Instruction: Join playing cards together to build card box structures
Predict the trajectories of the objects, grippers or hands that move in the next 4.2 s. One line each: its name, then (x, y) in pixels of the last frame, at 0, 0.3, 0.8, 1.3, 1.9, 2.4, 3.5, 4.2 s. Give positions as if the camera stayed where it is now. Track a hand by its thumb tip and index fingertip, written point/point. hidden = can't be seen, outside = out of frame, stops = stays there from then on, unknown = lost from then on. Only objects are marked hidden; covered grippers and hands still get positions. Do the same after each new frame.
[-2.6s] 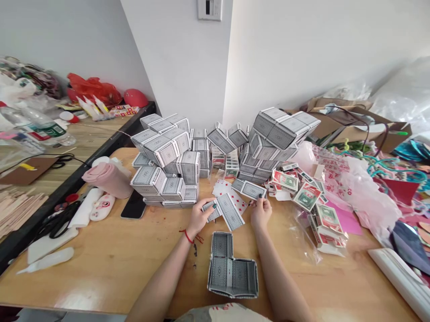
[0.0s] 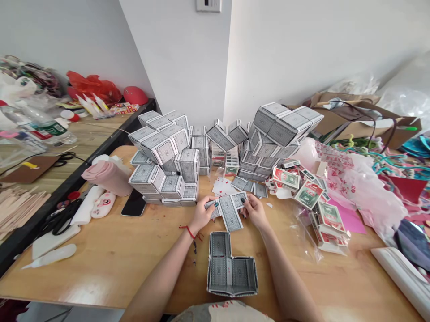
flat panel of joined gray-backed cards: (228, 212) (229, 212) (230, 212) (230, 207) (229, 207) (229, 207) (230, 207) (218, 206)
gray-backed playing card: (238, 200) (237, 201) (238, 201) (242, 202) (241, 201) (241, 201) (242, 201) (231, 213)
left hand: (217, 205)/(218, 201) (217, 205)/(218, 201) (218, 201)/(215, 195) (226, 201)/(216, 191) (224, 201)/(216, 190) (224, 201)/(216, 190) (223, 200)/(217, 189) (210, 177)/(218, 183)
right hand: (243, 201)/(241, 199) (241, 201)/(241, 204) (241, 202)/(242, 209) (242, 201)/(242, 205) (240, 200)/(241, 204) (239, 199)/(240, 203) (240, 201)/(241, 203) (233, 215)/(232, 223)

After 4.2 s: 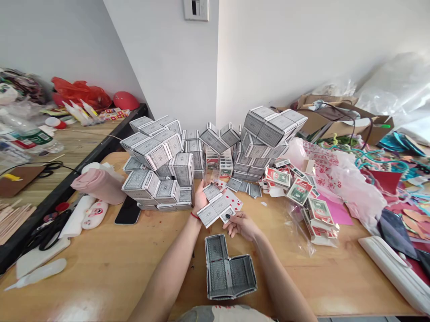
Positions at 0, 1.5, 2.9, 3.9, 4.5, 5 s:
flat panel of joined gray-backed cards: (214, 208) (213, 207) (216, 210) (230, 209) (232, 220) (233, 219)
left hand: (205, 180)/(213, 185) (200, 177)/(208, 186) (212, 182)/(212, 189) (216, 208)/(223, 200) (223, 204)/(224, 200) (224, 204)/(227, 202)
right hand: (229, 216)/(228, 224) (224, 214)/(227, 221) (226, 214)/(228, 220) (237, 201)/(234, 195) (232, 202)/(230, 201) (232, 201)/(231, 202)

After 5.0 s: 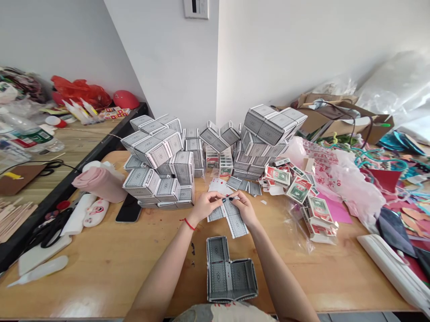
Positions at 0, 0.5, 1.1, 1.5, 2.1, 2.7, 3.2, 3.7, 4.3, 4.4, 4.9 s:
flat panel of joined gray-backed cards: (232, 216) (221, 205) (225, 210) (224, 209) (219, 192) (217, 188) (215, 190) (211, 190) (214, 191) stops
red diamonds playing card: (233, 200) (233, 200) (233, 200) (233, 200) (233, 200) (233, 200) (233, 204) (241, 201) (238, 207) (239, 207) (242, 208)
left hand: (224, 202)/(226, 201) (214, 192)/(219, 195) (221, 199)/(220, 199) (219, 195)/(216, 202) (209, 192)/(210, 198) (213, 197)/(208, 195) (216, 201)/(209, 198) (215, 203)/(210, 197) (215, 204)/(212, 198) (216, 205)/(214, 198) (218, 206)/(217, 198)
right hand: (231, 199)/(231, 200) (234, 206)/(230, 201) (231, 207)/(228, 204) (227, 209)/(222, 204) (236, 270)/(221, 237) (239, 209)/(234, 206) (239, 208)/(242, 205) (245, 203)/(245, 208) (245, 207)/(241, 211) (246, 208)/(240, 210) (251, 208)/(243, 211)

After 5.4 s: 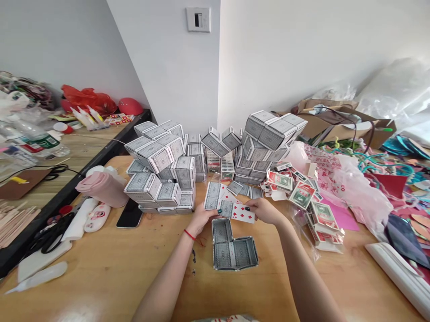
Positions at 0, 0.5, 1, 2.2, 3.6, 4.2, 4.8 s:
flat panel of joined gray-backed cards: (216, 199) (216, 196) (216, 197) (214, 196) (217, 197) (218, 197) (225, 196)
red diamonds playing card: (243, 213) (243, 209) (244, 204) stops
left hand: (222, 212)/(219, 203) (217, 205)/(218, 201) (218, 204)/(218, 195) (218, 205)/(214, 196) (221, 205)/(217, 194) (223, 205)/(217, 192) (233, 208)/(226, 193)
right hand: (251, 210)/(244, 213) (246, 204)/(244, 204) (247, 207)/(247, 204) (250, 204)/(249, 204) (242, 207)/(245, 209) (241, 209)/(241, 210) (239, 210)/(238, 211)

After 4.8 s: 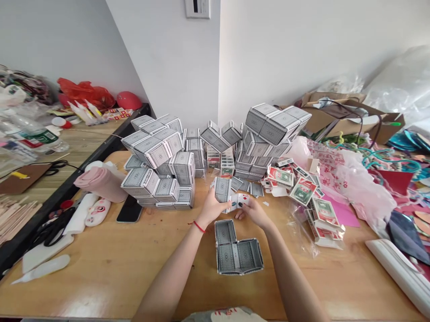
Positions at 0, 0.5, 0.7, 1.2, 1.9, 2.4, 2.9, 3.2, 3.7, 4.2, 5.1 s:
flat panel of joined gray-backed cards: (224, 192) (221, 193) (221, 194) (222, 195) (221, 194) (222, 195) (221, 195) (220, 196) (219, 197) (220, 198) (225, 213)
red diamonds playing card: (242, 200) (242, 204) (243, 205) (242, 205) (242, 206) (243, 206) (241, 207) (240, 207) (238, 208) (238, 210) hidden
left hand: (232, 204)/(225, 189) (225, 201)/(220, 189) (226, 202)/(220, 191) (228, 205)/(220, 190) (228, 204)/(219, 190) (227, 204)/(220, 190) (227, 205)/(219, 191) (226, 204)/(218, 193) (224, 207)/(216, 195) (225, 207)/(216, 194) (211, 187)/(223, 188)
right hand: (238, 206)/(237, 207) (241, 204)/(245, 210) (241, 205)/(245, 212) (240, 205)/(244, 213) (240, 206)/(244, 217) (241, 206)/(245, 218) (237, 209)/(240, 214) (237, 209)/(240, 214) (235, 211)/(236, 214) (237, 212)/(237, 213) (237, 191)/(234, 188)

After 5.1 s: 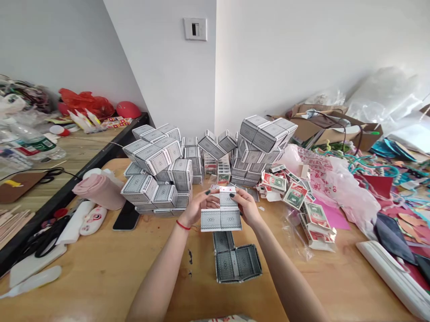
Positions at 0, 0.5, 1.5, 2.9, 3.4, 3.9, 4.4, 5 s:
flat panel of joined gray-backed cards: (222, 217) (222, 224) (227, 213) (227, 218) (221, 206) (221, 196) stops
left hand: (209, 192)/(220, 193) (221, 201)/(220, 198) (212, 197)/(211, 196) (208, 199)/(203, 214) (197, 198)/(198, 210) (205, 199)/(202, 203) stops
right hand: (234, 196)/(230, 193) (231, 200)/(229, 197) (236, 205)/(234, 203) (225, 206)/(229, 205) (232, 206)/(233, 201) (239, 208)/(243, 215) (250, 215)/(249, 225) (246, 216)/(243, 223)

